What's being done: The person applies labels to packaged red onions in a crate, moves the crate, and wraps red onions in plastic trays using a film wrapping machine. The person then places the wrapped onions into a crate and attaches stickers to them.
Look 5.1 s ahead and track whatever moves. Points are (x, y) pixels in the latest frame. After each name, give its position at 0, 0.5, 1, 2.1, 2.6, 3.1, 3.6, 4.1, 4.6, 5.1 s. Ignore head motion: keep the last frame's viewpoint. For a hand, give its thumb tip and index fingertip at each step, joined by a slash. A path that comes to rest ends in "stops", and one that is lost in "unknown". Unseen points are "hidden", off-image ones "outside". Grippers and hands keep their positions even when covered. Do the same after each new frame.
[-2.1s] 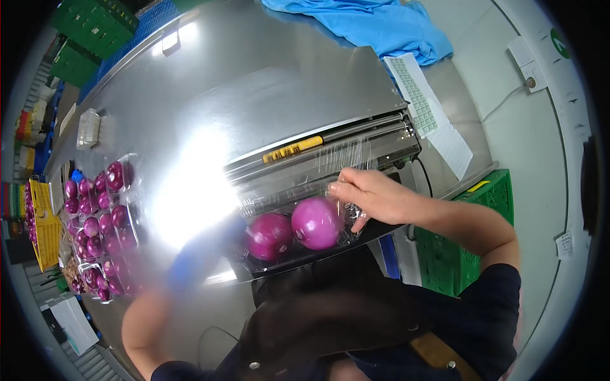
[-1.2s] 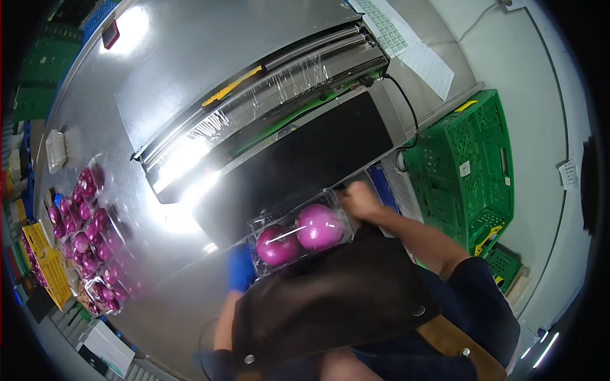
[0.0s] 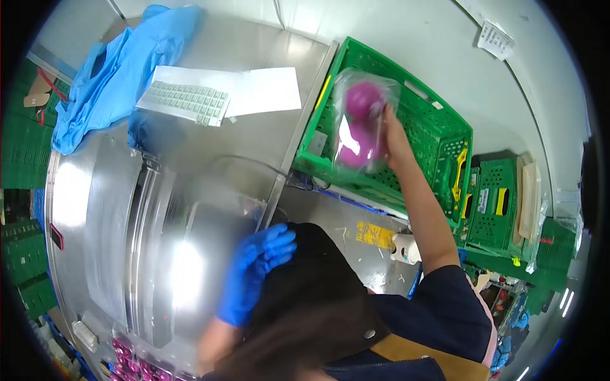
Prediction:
clear tray of two red onions: (362, 122) (359, 105) hidden hidden hidden hidden hidden hidden hidden hidden
clear tray of two red onions: outside outside outside outside (99, 345) (103, 273) (99, 273) (99, 273) (105, 289) (178, 312)
left hand: (251, 244)/(279, 230) (195, 287)/(212, 272) outside outside (94, 355)/(90, 340) (102, 296)/(90, 287) (142, 339)/(136, 329) (133, 365)/(131, 358) (96, 315)/(103, 308) (163, 334)/(166, 331)
right hand: (384, 110)/(366, 107) (357, 89)/(354, 85) (353, 83)/(359, 78) (310, 119)/(312, 101) (85, 340)/(81, 308) (102, 267)/(102, 235) (146, 240)/(140, 247) (102, 252)/(99, 255) (85, 265)/(103, 255) (172, 289)/(165, 271)

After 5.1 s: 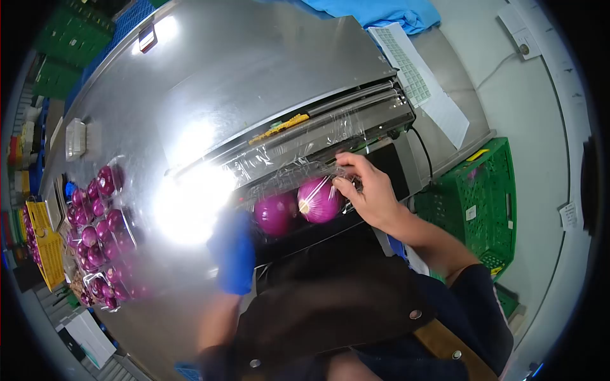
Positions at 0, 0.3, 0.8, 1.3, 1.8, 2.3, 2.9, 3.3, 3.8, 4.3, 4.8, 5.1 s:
clear tray of two red onions: (297, 206) (306, 245) (313, 273) (345, 302) (485, 206) (476, 190) hidden hidden hidden hidden (478, 188) (478, 188)
clear tray of two red onions: hidden hidden hidden hidden hidden hidden (91, 246) (91, 246) (93, 248) (96, 271) (239, 89) (245, 88)
left hand: (240, 214)/(241, 213) (220, 245)/(229, 259) (290, 258)/(295, 259) (362, 276)/(367, 265) (443, 215)/(438, 232) (424, 193)/(421, 212) (216, 211)/(229, 195) (101, 274)/(102, 272) (93, 268)/(93, 265) (90, 284)/(88, 272) (187, 85)/(195, 72) (185, 142)/(183, 118)
right hand: (337, 182)/(343, 161) (372, 189)/(377, 203) (316, 249)/(317, 259) (371, 251)/(360, 244) (496, 213)/(487, 204) (486, 194)/(481, 199) (500, 158)/(500, 151) (261, 151)/(249, 140) (158, 242)/(152, 240) (107, 255)/(109, 221) (252, 69)/(280, 70) (328, 89)/(319, 68)

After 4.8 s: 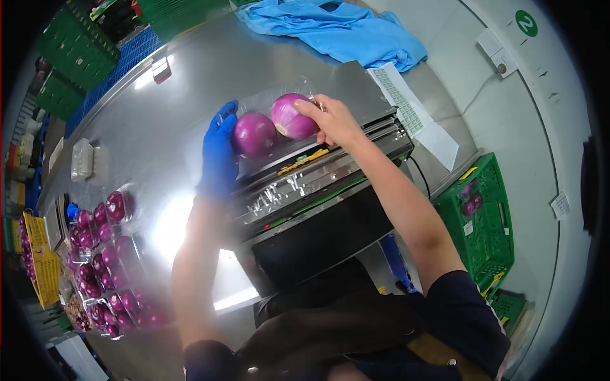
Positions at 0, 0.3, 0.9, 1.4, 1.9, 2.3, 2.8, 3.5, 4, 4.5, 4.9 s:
clear tray of two red onions: (274, 125) (282, 124) (282, 124) (314, 188) (328, 239) (336, 282) (346, 317) (466, 249) (488, 227) (478, 226) (478, 226)
left hand: (229, 117)/(231, 106) (224, 168)/(221, 147) (122, 167)/(127, 145) (242, 177)/(253, 197) (264, 247)/(267, 252) (265, 294)/(270, 307) (318, 281)/(316, 274) (454, 250)/(451, 250) (446, 226)/(436, 235) (423, 218)/(424, 220) (150, 310)/(147, 310)
right hand: (293, 108)/(306, 110) (349, 127)/(339, 109) (403, 56)/(391, 41) (348, 133)/(347, 154) (367, 201)/(368, 203) (388, 239)/(394, 252) (337, 294)/(334, 297) (469, 244)/(457, 239) (491, 228)/(485, 239) (481, 228)/(487, 229) (462, 167)/(458, 160)

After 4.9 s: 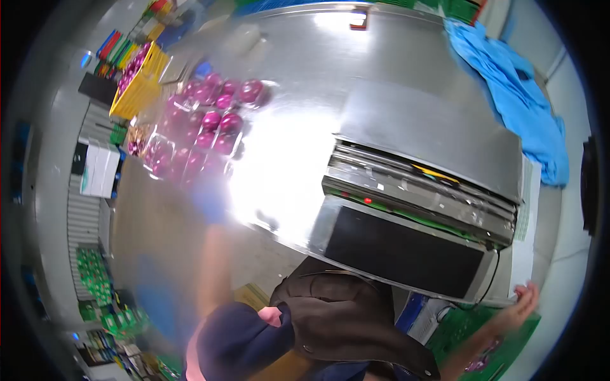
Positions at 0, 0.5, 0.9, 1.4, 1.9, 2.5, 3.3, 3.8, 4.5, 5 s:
clear tray of two red onions: hidden (216, 180) (239, 190) (433, 124) (439, 135) (441, 135) (409, 245) (347, 289) (383, 343) (475, 380)
left hand: (211, 180)/(207, 178) (212, 202)/(210, 201) (223, 208)/(222, 202) (385, 123)/(388, 113) (360, 165)/(387, 163) (396, 95)/(391, 85) (352, 208)/(353, 209) (330, 274)/(331, 275) (408, 336)/(410, 338) (460, 350)/(450, 350)
right hand: (525, 295)/(527, 287) (228, 166)/(237, 163) (257, 180)/(260, 173) (461, 160)/(469, 158) (488, 217)/(482, 202) (478, 128)/(479, 131) (464, 252)/(463, 254) (377, 287)/(376, 286) (443, 344)/(449, 320) outside

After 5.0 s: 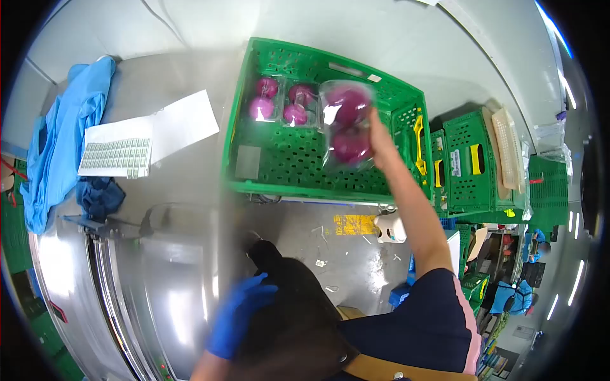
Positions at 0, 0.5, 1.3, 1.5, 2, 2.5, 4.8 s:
clear tray of two red onions: (349, 126) (363, 117) hidden hidden hidden (362, 118) (362, 118)
clear tray of two red onions: outside outside outside outside outside (92, 345) (233, 357)
left hand: (243, 292)/(260, 279) (240, 264)/(252, 262) outside outside outside (112, 372)/(107, 364) outside
right hand: (371, 112)/(356, 120) (373, 108)/(374, 116) (208, 143)/(202, 131) outside/(127, 380) outside (82, 349)/(72, 314) (225, 310)/(237, 309)

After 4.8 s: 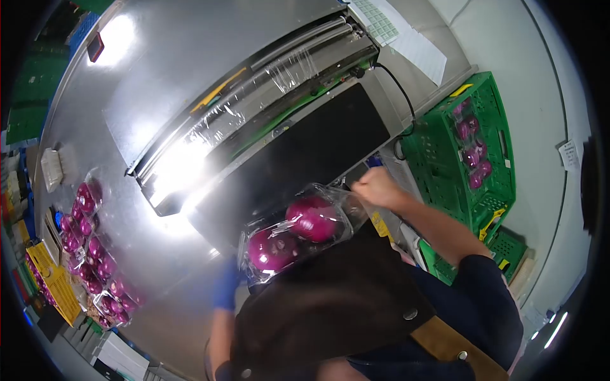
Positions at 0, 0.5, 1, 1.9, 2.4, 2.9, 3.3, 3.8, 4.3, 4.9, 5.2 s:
clear tray of two red onions: (293, 234) (322, 293) (382, 243) (496, 193) (485, 193) (483, 193) (483, 193) (483, 193) (483, 193) (483, 193) hidden
clear tray of two red onions: (126, 293) (126, 293) (126, 293) (126, 293) (126, 293) (126, 293) (126, 293) (136, 286) (119, 268) (170, 73) (170, 73)
left hand: (237, 257)/(237, 260) (288, 217)/(293, 207) (408, 209)/(411, 203) (431, 170)/(429, 176) (434, 174)/(431, 184) (365, 135)/(376, 132) (141, 295)/(142, 294) (155, 295)/(156, 296) (143, 292)/(140, 292) (143, 148)/(137, 132) (147, 183)/(151, 158)
right hand: (353, 186)/(358, 195) (299, 269)/(291, 266) (424, 230)/(396, 210) (490, 207)/(483, 205) (479, 208)/(470, 202) (491, 190)/(485, 186) (310, 164)/(308, 166) (129, 266)/(132, 254) (111, 260)/(110, 244) (228, 35)/(229, 31) (304, 61)/(276, 60)

